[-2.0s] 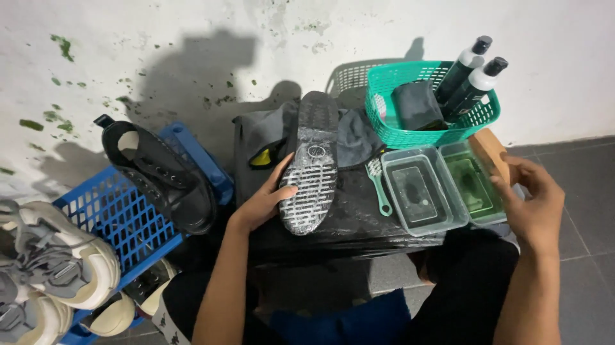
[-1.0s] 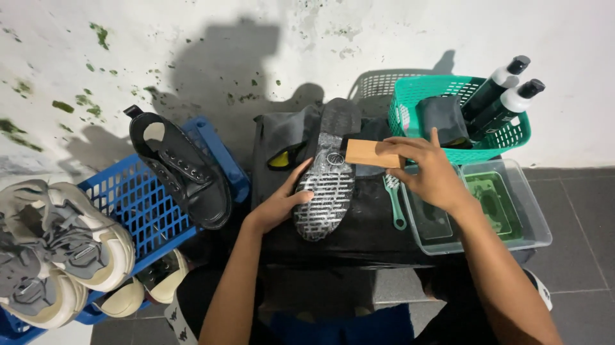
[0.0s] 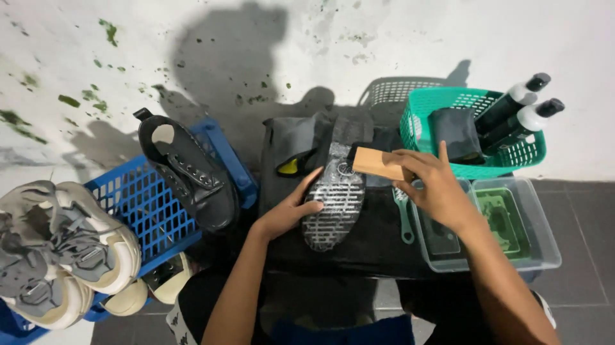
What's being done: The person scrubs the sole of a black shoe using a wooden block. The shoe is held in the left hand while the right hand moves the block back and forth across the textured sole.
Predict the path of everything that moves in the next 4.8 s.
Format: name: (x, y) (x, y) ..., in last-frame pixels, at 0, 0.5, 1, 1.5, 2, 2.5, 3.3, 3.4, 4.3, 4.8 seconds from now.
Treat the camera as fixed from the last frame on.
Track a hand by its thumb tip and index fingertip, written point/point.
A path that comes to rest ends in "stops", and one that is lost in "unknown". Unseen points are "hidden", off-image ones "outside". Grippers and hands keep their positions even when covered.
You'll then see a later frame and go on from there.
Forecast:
wooden block brush: (381, 164) (377, 169) (375, 172) (386, 165) (363, 178) (355, 165) (363, 162) (358, 166) (367, 167) (363, 165)
right hand: (394, 184)/(397, 180) (391, 193)/(383, 171) (394, 197)/(381, 176) (391, 193)/(398, 181) (392, 201)/(367, 174) (372, 189)/(363, 174) (376, 186)/(373, 165) (370, 190)/(369, 170) (383, 188)/(378, 168) (376, 189)/(371, 165)

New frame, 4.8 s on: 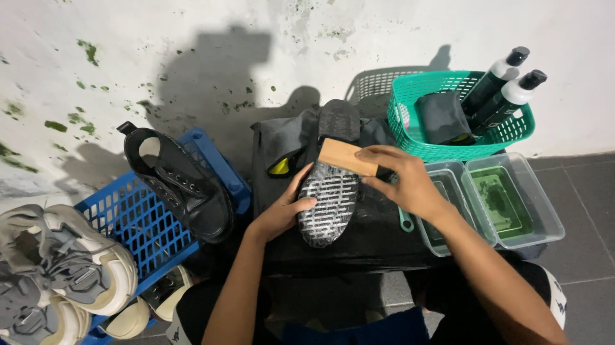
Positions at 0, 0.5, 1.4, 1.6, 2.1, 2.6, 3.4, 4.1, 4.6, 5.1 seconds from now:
wooden block brush: (349, 157) (350, 165) (337, 168) (339, 175) (333, 177) (327, 201) (353, 157) (349, 165) (353, 145) (354, 150)
left hand: (321, 203)/(316, 164) (323, 205)/(317, 165) (316, 203)/(307, 168) (321, 205)/(312, 167) (320, 218)/(308, 172) (279, 171)/(309, 163) (322, 217)/(312, 166) stops
right hand: (365, 179)/(356, 157) (367, 186)/(364, 164) (351, 193)/(346, 173) (357, 192)/(351, 173) (351, 200)/(345, 184) (352, 215)/(346, 204) (370, 177)/(365, 160) (367, 186)/(358, 170) (371, 168)/(365, 156) (373, 170)/(364, 149)

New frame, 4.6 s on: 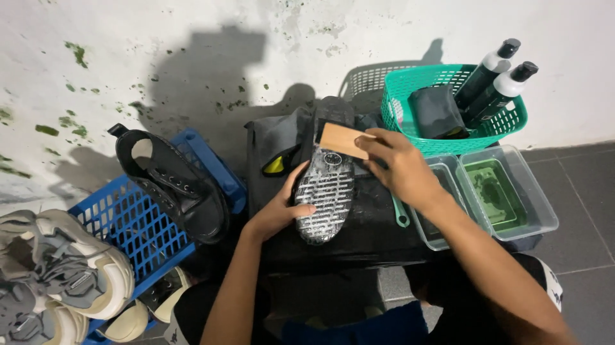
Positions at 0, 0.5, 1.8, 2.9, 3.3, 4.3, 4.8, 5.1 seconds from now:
wooden block brush: (347, 141) (348, 146) (352, 152) (357, 161) (356, 165) (357, 167) (361, 175) (361, 190)
right hand: (365, 164)/(359, 152) (367, 165)/(358, 145) (373, 173)/(357, 153) (385, 178)/(360, 153) (384, 181)/(361, 156) (385, 178)/(358, 153) (389, 174)/(366, 162) (385, 180)/(359, 173)

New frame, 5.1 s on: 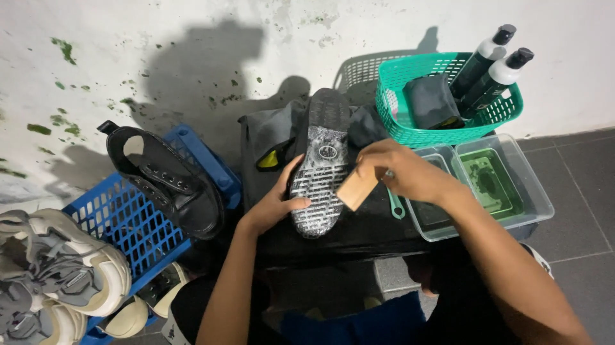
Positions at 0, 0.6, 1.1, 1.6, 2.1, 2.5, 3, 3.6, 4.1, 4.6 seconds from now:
wooden block brush: (358, 185) (347, 188) (358, 184) (355, 166) (347, 161) (343, 160) (347, 151) (338, 149) (337, 158) (341, 144)
right hand: (383, 175)/(356, 168) (373, 178)/(350, 173) (380, 176)/(351, 167) (383, 171)/(365, 163) (373, 177)/(355, 160) (366, 177)/(347, 154) (368, 168)/(349, 147) (353, 173)/(348, 163) (356, 177)/(340, 154) (361, 165)/(351, 144)

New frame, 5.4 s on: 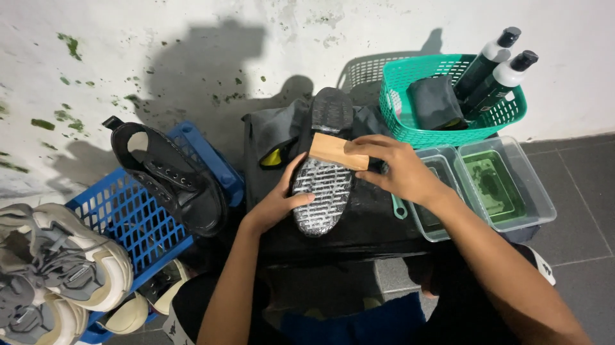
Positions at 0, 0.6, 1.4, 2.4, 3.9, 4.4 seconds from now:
wooden block brush: (339, 152) (340, 150) (343, 148) (335, 151) (340, 138) (339, 148)
right hand: (359, 173)/(345, 150) (359, 172)/(348, 150) (362, 172)/(355, 149) (355, 167)/(341, 148) (362, 157)/(348, 135) (362, 162)/(340, 142)

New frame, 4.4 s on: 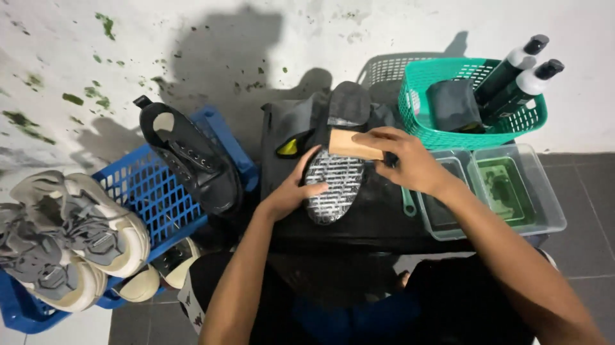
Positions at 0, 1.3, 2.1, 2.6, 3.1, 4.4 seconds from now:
wooden block brush: (357, 145) (357, 147) (350, 148) (348, 139) (350, 139) (376, 163)
right hand: (379, 161)/(359, 140) (371, 168)/(359, 142) (367, 170)/(357, 144) (363, 162)/(357, 141) (366, 159)/(358, 142) (397, 171)/(379, 148)

